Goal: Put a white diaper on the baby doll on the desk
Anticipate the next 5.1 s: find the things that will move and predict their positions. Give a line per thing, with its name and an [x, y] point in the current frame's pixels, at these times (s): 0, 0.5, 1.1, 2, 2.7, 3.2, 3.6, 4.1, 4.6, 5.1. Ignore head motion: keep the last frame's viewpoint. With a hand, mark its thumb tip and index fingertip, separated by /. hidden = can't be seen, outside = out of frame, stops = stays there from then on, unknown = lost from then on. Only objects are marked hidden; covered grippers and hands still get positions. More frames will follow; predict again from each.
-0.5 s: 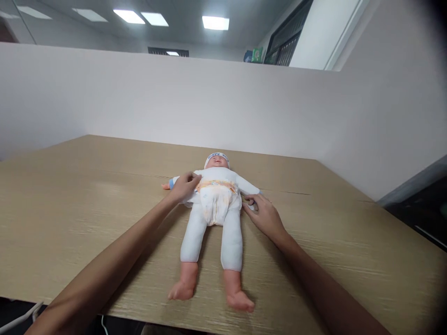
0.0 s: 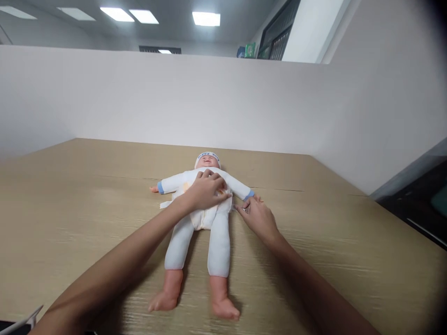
left hand: [232, 191]/[226, 188] [230, 199]/[225, 191] [229, 199]/[226, 184] [222, 186]/[228, 182] [221, 186]/[228, 184] [220, 185]/[227, 183] [207, 171]/[211, 169] [173, 191]/[168, 199] [174, 195]/[166, 200] [172, 184]/[166, 194]
right hand: [237, 205]/[244, 208] [234, 200]/[244, 212] [223, 184]/[227, 196] [221, 185]/[225, 196] [220, 213]/[218, 189] [228, 205]/[220, 188] [224, 210]/[217, 189] [226, 207]/[218, 189] [187, 187]/[185, 180] [184, 186]/[175, 191]

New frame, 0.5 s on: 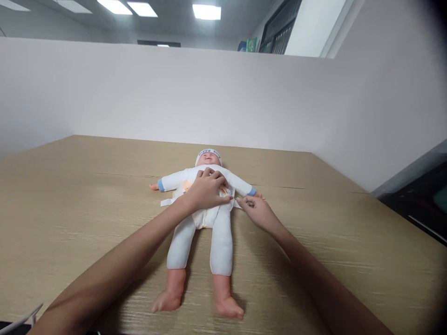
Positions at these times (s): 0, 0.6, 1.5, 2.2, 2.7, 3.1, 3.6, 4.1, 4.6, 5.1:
left hand: [232, 197]/[227, 189] [231, 198]/[228, 182] [224, 184]/[230, 179] [223, 184]/[230, 181] [222, 183]/[229, 180] [209, 168]/[213, 167] [174, 189]/[169, 197] [175, 193]/[167, 198] [173, 182]/[167, 192] [171, 180]/[166, 191]
right hand: [236, 198]/[246, 210] [225, 181]/[229, 194] [223, 183]/[227, 194] [222, 212]/[220, 187] [230, 203]/[222, 186] [227, 208]/[220, 188] [228, 205]/[221, 187] [188, 185]/[186, 177] [185, 184]/[176, 189] [186, 185]/[183, 193]

